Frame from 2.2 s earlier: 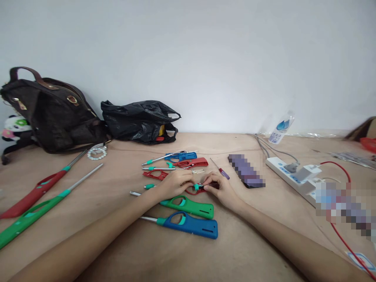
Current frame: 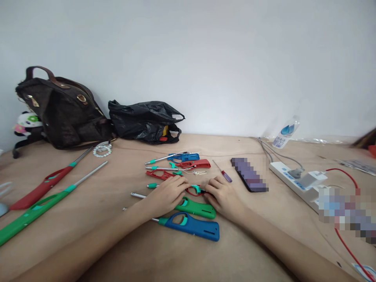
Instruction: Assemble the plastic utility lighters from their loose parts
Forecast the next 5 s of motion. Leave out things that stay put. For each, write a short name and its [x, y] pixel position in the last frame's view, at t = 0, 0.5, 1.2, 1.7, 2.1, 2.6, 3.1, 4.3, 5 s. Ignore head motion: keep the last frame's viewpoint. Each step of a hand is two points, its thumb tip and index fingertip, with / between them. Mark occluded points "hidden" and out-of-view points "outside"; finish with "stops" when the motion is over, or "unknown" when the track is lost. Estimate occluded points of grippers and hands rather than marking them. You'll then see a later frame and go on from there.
red lighter casing half: [160, 175] [160, 175] [160, 175] [160, 175] [160, 172] [189, 152] [208, 174] [206, 186] [204, 187]
left hand: [185, 192]/[192, 190] [185, 191]/[192, 191] [184, 187]/[192, 191] [183, 189]/[191, 190] [185, 189]/[191, 190] [183, 188]/[192, 192] [183, 188]/[191, 190] [181, 190]/[187, 183] [184, 189]/[188, 186]
right hand: [205, 194]/[200, 191] [205, 194]/[198, 189] [205, 191]/[199, 190] [174, 173]/[172, 175] [173, 174]/[173, 175] [194, 155]/[192, 161] [212, 176]/[208, 174] [211, 188]/[207, 183] [207, 192]/[204, 187]

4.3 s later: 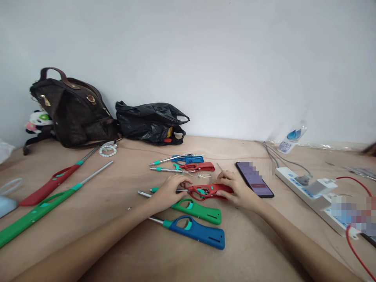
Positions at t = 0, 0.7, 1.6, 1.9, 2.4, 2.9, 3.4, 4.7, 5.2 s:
red utility lighter with metal nozzle: [200, 193] [199, 194] [200, 192] [199, 193] [199, 193] [199, 193] [198, 189] [211, 185] [212, 185]
teal nozzle collar: [154, 190] [154, 190] [154, 190] [154, 190] [154, 190] [154, 190] [154, 190] hidden [178, 173]
left hand: [185, 193]/[191, 185] [188, 192]/[192, 189] [187, 191]/[190, 190] [188, 191]/[190, 191] [187, 190]/[190, 193] [187, 188]/[191, 189] [185, 186]/[190, 187] [187, 183]/[193, 174] [177, 174]/[182, 169]
right hand: [216, 192]/[212, 187] [212, 196]/[209, 190] [212, 196]/[208, 189] [211, 198]/[209, 190] [211, 197]/[209, 191] [214, 198]/[212, 191] [213, 192]/[212, 191] [220, 188]/[216, 192] [222, 187]/[217, 190]

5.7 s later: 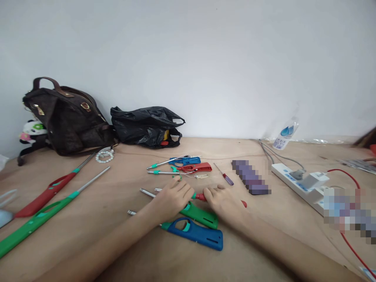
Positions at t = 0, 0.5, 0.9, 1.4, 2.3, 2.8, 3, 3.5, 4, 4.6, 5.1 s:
red utility lighter with metal nozzle: [202, 197] [201, 201] [193, 184] [204, 191] [206, 193] [207, 193] [207, 193] [197, 194] stops
teal nozzle collar: [194, 196] [196, 201] [182, 182] hidden hidden hidden hidden [168, 191] stops
left hand: [192, 194]/[188, 196] [194, 199]/[190, 206] [184, 184]/[180, 187] [203, 193]/[206, 192] [204, 194]/[202, 198] [204, 195]/[204, 198] [203, 195]/[207, 198] [205, 197]/[205, 198] [207, 198]/[203, 193] stops
right hand: [210, 194]/[208, 200] [208, 197]/[207, 205] [210, 191]/[211, 192] [210, 195]/[210, 191] [235, 193]/[232, 197] [230, 190]/[229, 190] [227, 189]/[220, 188] [214, 191]/[210, 194] [210, 192]/[207, 197] [212, 192]/[209, 195] [209, 190]/[209, 190]

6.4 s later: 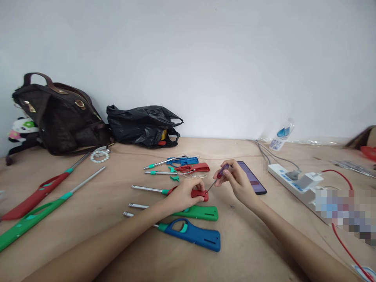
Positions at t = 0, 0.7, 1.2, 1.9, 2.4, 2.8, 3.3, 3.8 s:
small purple-handled screwdriver: [219, 176] [208, 179] [212, 179] [213, 179] [211, 182] [211, 187] stops
right hand: [225, 169]/[223, 169] [205, 167]/[212, 172] [209, 170]/[211, 174] [208, 178]/[212, 176] [208, 178]/[207, 179] [206, 177]/[206, 180] [208, 176]/[207, 178] [209, 178]/[209, 180]

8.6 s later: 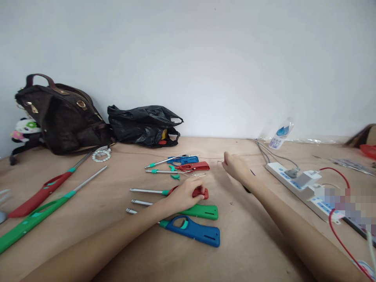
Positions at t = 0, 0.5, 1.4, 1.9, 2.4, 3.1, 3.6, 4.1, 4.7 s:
red utility lighter with metal nozzle: [195, 192] [195, 194] [196, 194] [196, 194] [196, 191] [193, 187] [190, 193] [192, 202] [186, 203]
red lighter casing half: [195, 166] [194, 166] [198, 167] [203, 166] [209, 162] [212, 160] [195, 177] [191, 185] [193, 185]
small purple-handled screwdriver: [224, 162] hidden hidden hidden [223, 173] stops
green utility lighter: [193, 211] [193, 211] [193, 211] [193, 211] [193, 211] [190, 206] [192, 208] [198, 219] [195, 218]
blue utility lighter: [190, 228] [190, 228] [190, 228] [190, 228] [190, 228] [190, 228] [191, 229] [198, 237] [196, 236]
teal nozzle collar: [166, 193] [166, 193] [165, 193] [165, 193] [164, 197] [162, 196] [164, 203] [168, 209] [170, 209]
open red lighter body with wires: [179, 170] [179, 170] [180, 170] [186, 170] stops
left hand: [203, 197]/[203, 196] [202, 197]/[203, 197] [201, 196]/[203, 197] [201, 196]/[205, 196] [201, 191]/[202, 182] [199, 187]/[195, 177] [196, 209]/[194, 192] [213, 246]/[206, 200] [180, 172]/[183, 172]
right hand: [226, 162]/[226, 161] [211, 169]/[208, 169] [211, 160]/[210, 165] [216, 157]/[213, 160] [220, 154]/[216, 158] [230, 149]/[224, 152] [213, 178]/[211, 181] [209, 187]/[208, 193] [208, 176]/[206, 180]

